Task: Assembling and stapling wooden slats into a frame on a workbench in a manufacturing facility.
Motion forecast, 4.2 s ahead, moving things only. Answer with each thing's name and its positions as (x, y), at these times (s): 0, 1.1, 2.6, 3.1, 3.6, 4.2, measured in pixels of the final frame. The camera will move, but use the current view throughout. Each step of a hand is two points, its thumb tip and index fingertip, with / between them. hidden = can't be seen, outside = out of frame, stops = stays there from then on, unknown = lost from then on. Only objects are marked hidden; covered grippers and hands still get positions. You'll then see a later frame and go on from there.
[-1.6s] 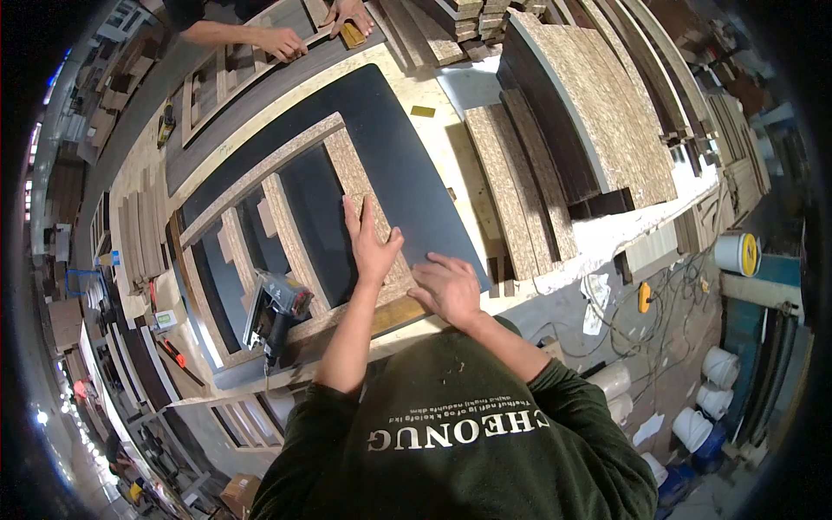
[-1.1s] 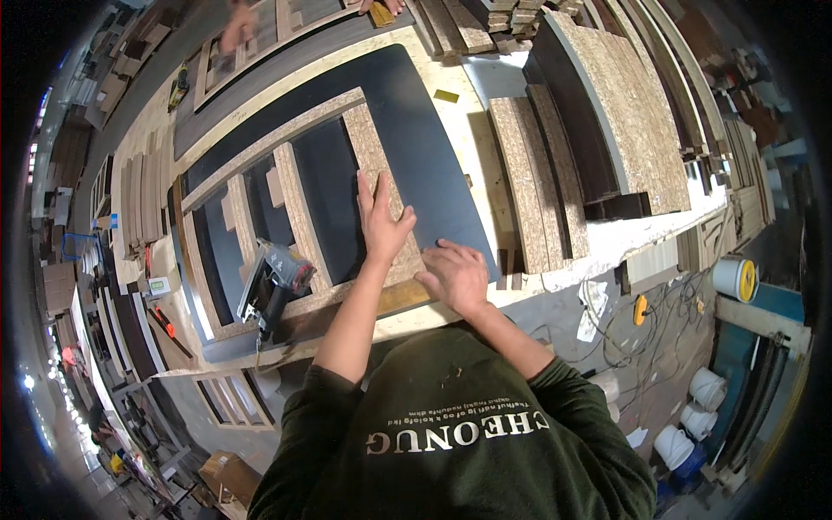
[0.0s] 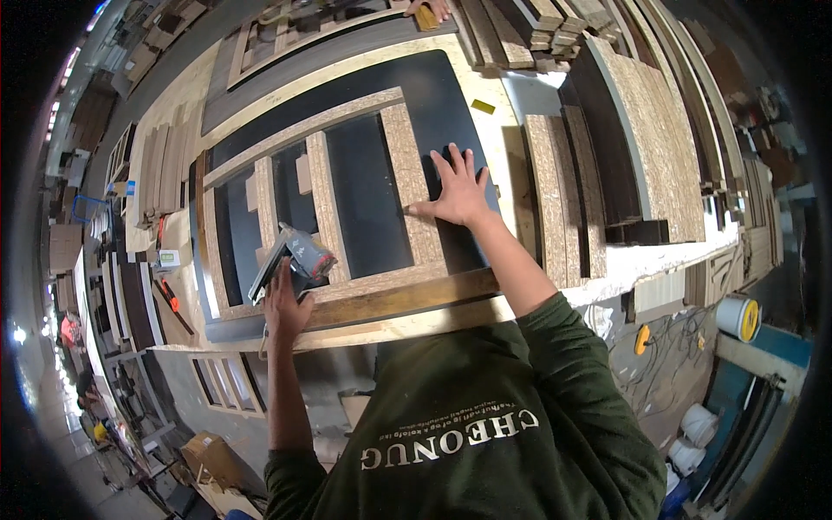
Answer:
gray pneumatic staple gun: (295, 261) (375, 288) (382, 283) (392, 281) (359, 332) (281, 401)
wooden slat frame: (302, 208) hidden (316, 197) (316, 196) (301, 204) (328, 204)
left hand: (308, 296)/(284, 257) (378, 305)/(376, 280) (384, 299)/(380, 274) (391, 298)/(389, 275) (365, 349)/(359, 327) (296, 401)/(291, 393)

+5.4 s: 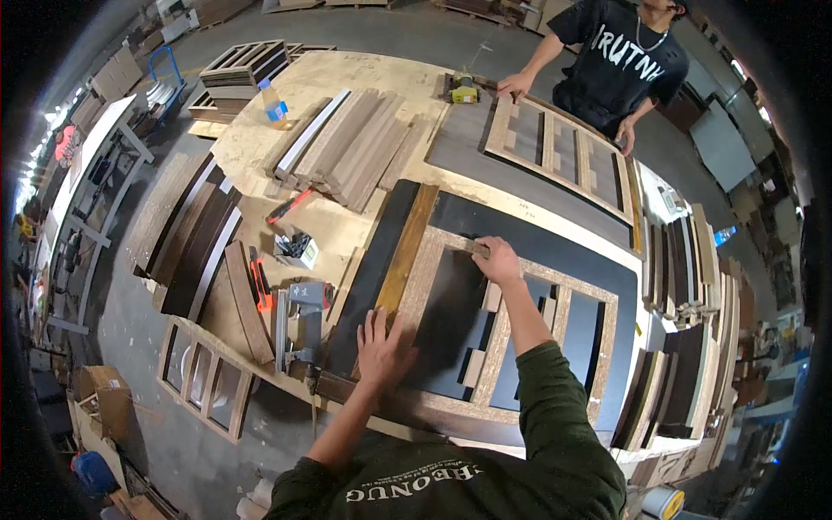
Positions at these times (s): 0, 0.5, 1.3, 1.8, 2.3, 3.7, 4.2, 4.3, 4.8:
gray pneumatic staple gun: (303, 321) (303, 321) (331, 282) (400, 228) (401, 227) (366, 306) (337, 446) (359, 452) (467, 355)
wooden slat frame: (517, 338) (523, 337) (522, 340) (519, 341) (517, 341) (511, 326) (501, 333) (505, 335) (506, 342)
left hand: (414, 352)/(401, 316) (376, 355)/(357, 319) (329, 304)/(331, 287) (398, 242)/(391, 236) (403, 239)/(400, 230) (372, 329)/(357, 320) (356, 457)/(345, 443) (376, 463)/(366, 447) (472, 373)/(467, 357)
right hand: (474, 258)/(479, 241) (449, 256)/(453, 237) (445, 259)/(450, 235) (442, 263)/(449, 238) (441, 261)/(449, 237) (442, 257)/(449, 233) (490, 275)/(500, 244) (516, 278)/(526, 250) (517, 280)/(519, 256)

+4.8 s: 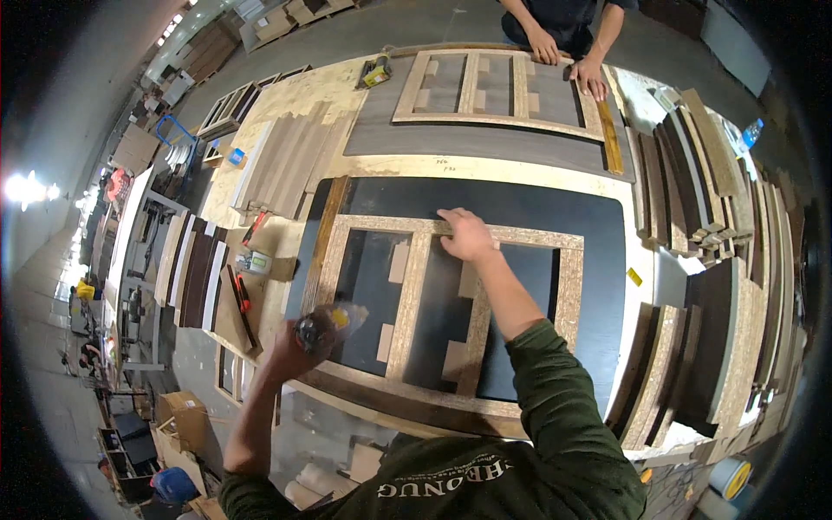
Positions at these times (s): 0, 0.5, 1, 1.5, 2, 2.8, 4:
gray pneumatic staple gun: (325, 328) (382, 222) (384, 222) (382, 218) (385, 220) (391, 220) (438, 227)
left hand: (332, 344)/(327, 330) (375, 241)/(373, 229) (380, 239)/(376, 224) (374, 233)/(368, 222) (377, 234)/(370, 223) (384, 237)/(379, 224) (429, 242)/(429, 230)
right hand: (445, 240)/(443, 214) (436, 240)/(437, 224) (434, 242)/(434, 225) (435, 242)/(434, 222) (434, 243)/(433, 225) (435, 244)/(434, 225) (498, 247)/(500, 231)

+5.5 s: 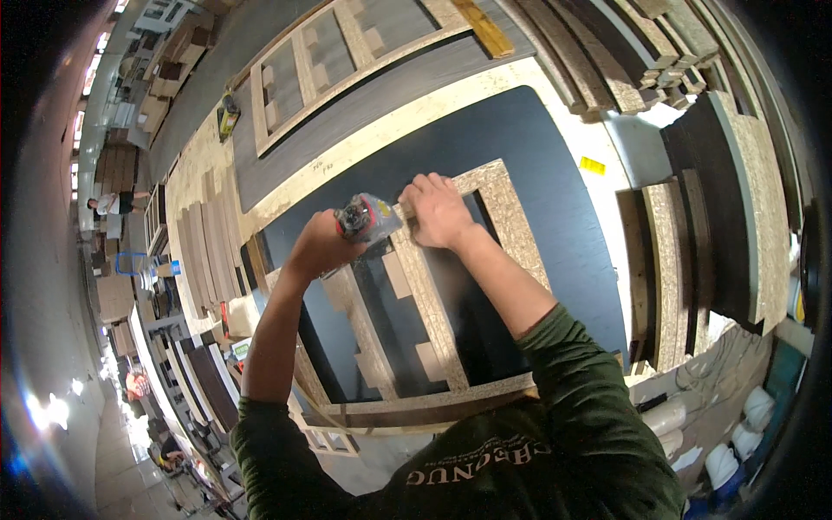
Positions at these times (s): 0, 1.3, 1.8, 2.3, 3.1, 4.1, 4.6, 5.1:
gray pneumatic staple gun: (365, 222) (372, 263) (453, 182) (461, 174) (487, 165) (280, 412) (270, 372) (274, 387)
wooden slat frame: (395, 309) (405, 308) (399, 311) (405, 305) (410, 305) (420, 271) (404, 286) (405, 267)
left hand: (360, 244)/(356, 232) (362, 284)/(355, 265) (433, 202)/(421, 192) (434, 195)/(423, 189) (458, 185)/(445, 174) (303, 410)/(297, 399) (284, 370)/(270, 364) (311, 347)/(287, 340)
right hand: (419, 219)/(410, 201) (485, 204)/(497, 152) (492, 207)/(492, 159) (500, 206)/(493, 158) (502, 204)/(495, 156) (544, 251)/(555, 208) (549, 301)/(570, 268) (643, 299)/(619, 269)

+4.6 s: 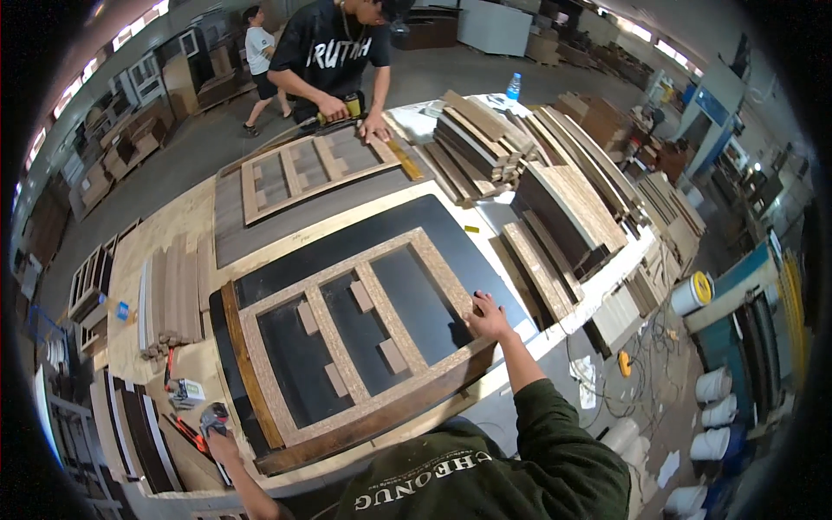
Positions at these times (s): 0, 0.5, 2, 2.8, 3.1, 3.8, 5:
wooden slat frame: (354, 331) (346, 334) (342, 278) (365, 311) (367, 329) (364, 322) (359, 333)
left hand: (226, 433)/(210, 427) (262, 400)/(235, 396) (198, 356)/(190, 350) (249, 392)/(247, 381) (292, 410)/(265, 405) (284, 396)/(259, 393) (283, 416)/(256, 411)
right hand: (465, 316)/(472, 297) (527, 290)/(506, 289) (506, 225)/(499, 216) (483, 294)/(479, 279) (465, 310)/(476, 292) (459, 306)/(470, 287) (451, 317)/(466, 292)

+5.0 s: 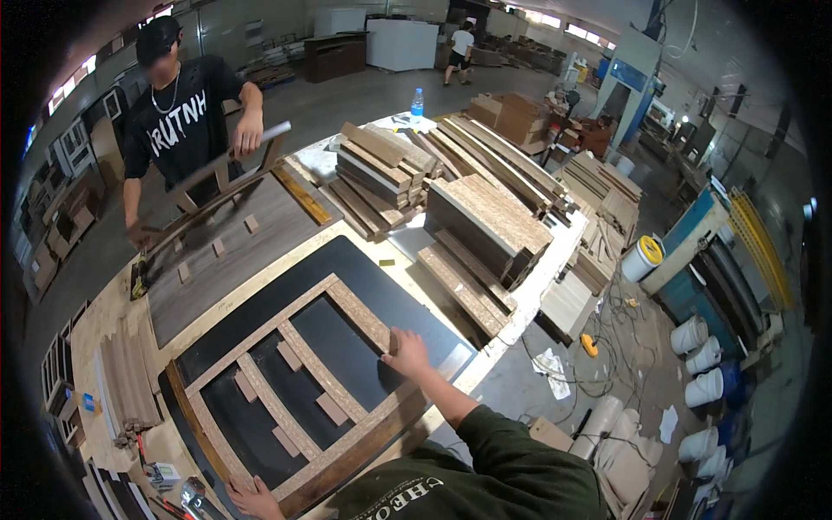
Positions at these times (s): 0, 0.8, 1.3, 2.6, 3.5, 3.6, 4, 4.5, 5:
gray pneumatic staple gun: (199, 500) (199, 500) (199, 500) (199, 500) (191, 506) outside outside outside outside
wooden slat frame: (299, 390) (295, 388) (299, 381) (286, 401) (274, 406) (280, 404) (279, 401) (289, 398) hidden
left hand: (254, 481)/(227, 481) (252, 477)/(224, 481) (261, 480)/(222, 475) (240, 494)/(236, 493) (212, 519)/(190, 510) outside outside outside/(247, 519) outside/(245, 519)
right hand: (386, 357)/(396, 328) (392, 369)/(404, 347) (393, 369)/(406, 350) (400, 351)/(403, 329) (292, 496)/(255, 471) (295, 496)/(256, 470) (294, 500)/(251, 473) (290, 501)/(249, 471) unknown

